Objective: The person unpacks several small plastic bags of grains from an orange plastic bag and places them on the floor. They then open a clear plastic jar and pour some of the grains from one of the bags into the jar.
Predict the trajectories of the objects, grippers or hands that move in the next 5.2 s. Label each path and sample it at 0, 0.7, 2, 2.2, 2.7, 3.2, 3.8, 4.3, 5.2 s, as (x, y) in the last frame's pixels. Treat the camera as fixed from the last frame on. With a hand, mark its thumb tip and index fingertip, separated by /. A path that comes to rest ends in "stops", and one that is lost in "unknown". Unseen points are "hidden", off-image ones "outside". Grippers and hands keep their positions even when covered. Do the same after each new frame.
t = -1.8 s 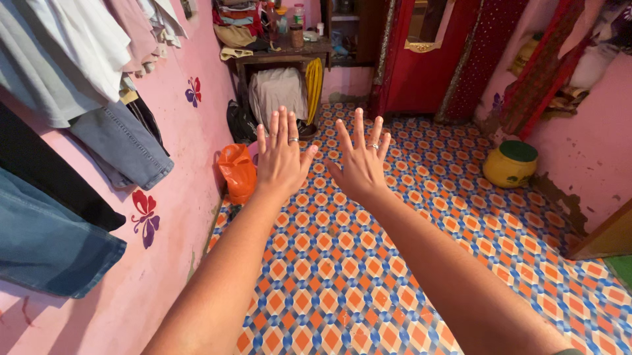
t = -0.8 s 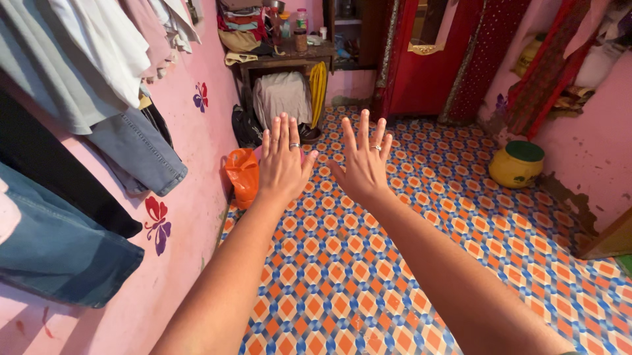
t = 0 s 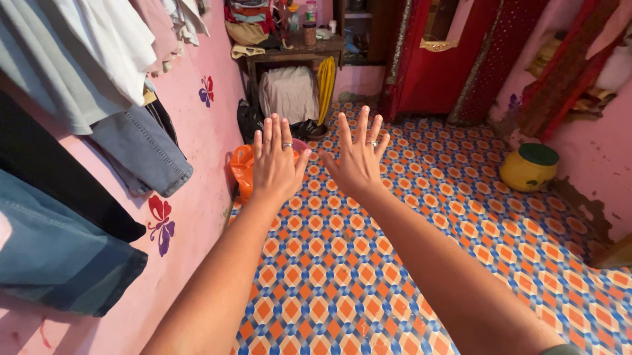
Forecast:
orange plastic bag: (243, 173) (243, 173) (243, 173) (243, 173) (243, 173) (243, 173) (243, 173) (283, 192) (303, 199)
left hand: (308, 150)/(281, 119) (288, 144)/(258, 119) (254, 127)/(233, 110) (250, 126)/(230, 112) (246, 132)/(227, 119) (244, 156)/(232, 138) (261, 199)/(247, 190) (268, 228)/(262, 229) (305, 230)/(294, 228)
right hand: (321, 153)/(343, 114) (307, 139)/(321, 104) (281, 118)/(291, 97) (274, 117)/(282, 98) (268, 119)/(272, 103) (285, 140)/(298, 132) (290, 208)/(299, 207) (288, 213)/(295, 220) (310, 248)/(309, 248)

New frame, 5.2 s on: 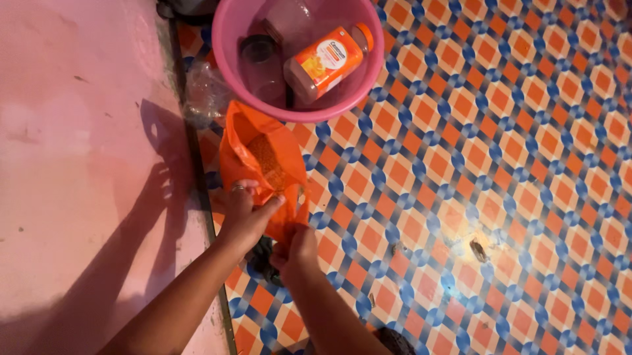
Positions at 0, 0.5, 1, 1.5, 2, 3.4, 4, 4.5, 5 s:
orange plastic bag: (265, 168) (286, 177) (352, 196) (468, 179) (528, 210) (514, 187) (503, 150) (515, 157) (501, 179)
left hand: (281, 196)/(256, 182) (278, 176)/(248, 158) (325, 177)/(324, 174) (442, 156)/(446, 153) (490, 180)/(507, 148) (472, 182)/(514, 156) (478, 117)/(508, 111) (462, 162)/(502, 155) (445, 124)/(479, 105)
right hand: (295, 228)/(291, 231) (340, 225)/(333, 233) (420, 215)/(413, 220) (531, 219)/(530, 219) (577, 255)/(564, 251) (477, 191)/(503, 186) (486, 157)/(493, 145) (482, 175)/(485, 179) (470, 132)/(486, 113)

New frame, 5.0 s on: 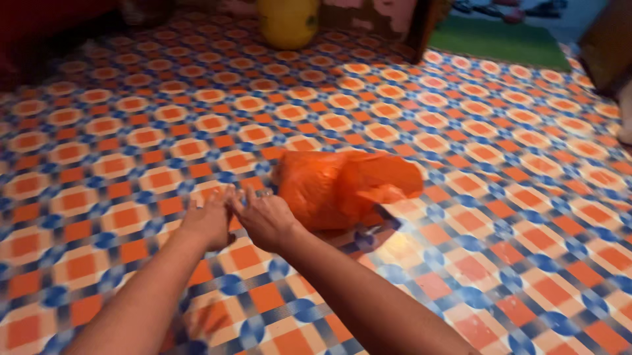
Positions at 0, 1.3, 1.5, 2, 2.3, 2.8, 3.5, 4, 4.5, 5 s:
pink plastic basin with jars: hidden outside outside outside (158, 345) (307, 324) (434, 267) (480, 233) (519, 183) (610, 198)
left hand: (233, 241)/(238, 194) outside outside outside (36, 337)/outside (198, 312)/(189, 311) (334, 258)/(320, 256) (379, 219)/(365, 192) (408, 235)/(402, 199) (398, 239)/(397, 204)
right hand: (256, 221)/(243, 194) outside outside (136, 326)/(157, 323) (280, 311)/(299, 310) (424, 294)/(446, 304) (529, 254)/(555, 252) (590, 246)/(620, 252) (586, 242)/(619, 255) outside

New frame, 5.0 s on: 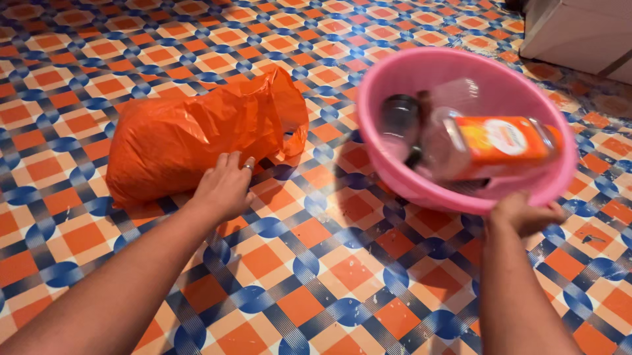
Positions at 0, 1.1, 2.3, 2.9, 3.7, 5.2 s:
pink plastic basin with jars: (466, 131) (492, 160) stops
left hand: (251, 196)/(249, 156) (244, 176)/(225, 176) unknown
right hand: (524, 197)/(546, 204) (330, 215)/(348, 220) unknown

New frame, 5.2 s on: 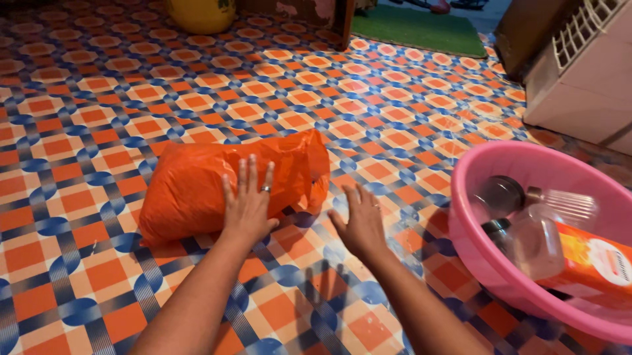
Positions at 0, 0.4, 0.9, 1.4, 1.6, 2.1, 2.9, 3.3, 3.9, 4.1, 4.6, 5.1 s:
orange plastic bag: (225, 185) (217, 187) (225, 200) (232, 211) (230, 207) (230, 212) (242, 218) (244, 220) (246, 219) (245, 219) (245, 219) (250, 221)
small clear bag of grains: hidden hidden hidden hidden hidden hidden hidden hidden hidden (301, 241) (347, 275) (359, 270)
left hand: (278, 225)/(269, 161) (223, 210)/(228, 193) (212, 251)/(220, 239) (237, 248)/(238, 219) (275, 246)/(257, 223) (297, 229)/(288, 222) (204, 207)/(207, 167) (203, 248)/(211, 179) (203, 245)/(207, 178) stops
right hand: (329, 212)/(345, 186) (284, 215)/(309, 176) (283, 237)/(291, 226) (299, 276)/(306, 237) (275, 281)/(284, 246) (283, 284)/(278, 266) (285, 243)/(288, 218) (259, 228)/(274, 211) (279, 254)/(290, 243) (310, 279)/(318, 268) (396, 282)/(388, 266) (398, 252)/(386, 242)

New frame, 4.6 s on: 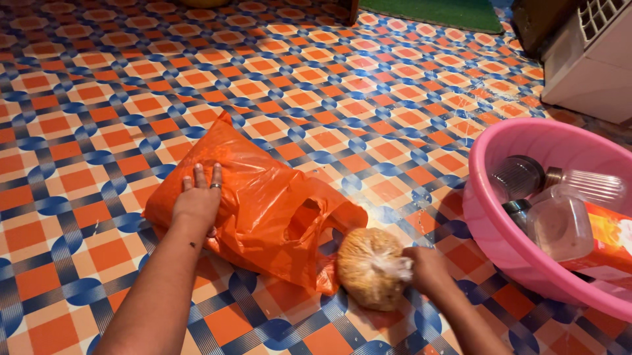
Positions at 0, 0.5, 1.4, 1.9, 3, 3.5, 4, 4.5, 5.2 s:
orange plastic bag: (255, 205) (259, 207) (258, 210) (259, 214) (254, 215) (256, 210) (257, 208) (256, 212) (267, 221)
small clear bag of grains: (373, 268) (398, 269) stops
left hand: (212, 233)/(217, 163) (208, 231)/(219, 159) (204, 227)/(217, 156) (200, 232)/(215, 158) (204, 238)/(218, 163) (213, 231)/(222, 162) (218, 230)/(223, 162) (219, 244)/(225, 167) (333, 238)/(322, 217)
right hand: (412, 270)/(404, 254) (417, 240)/(405, 230) (246, 226)/(248, 210) (280, 239)/(280, 228) (441, 238)/(446, 213) (274, 237)/(274, 228) (243, 223)/(244, 216) (248, 230)/(250, 223) (368, 283)/(372, 258)

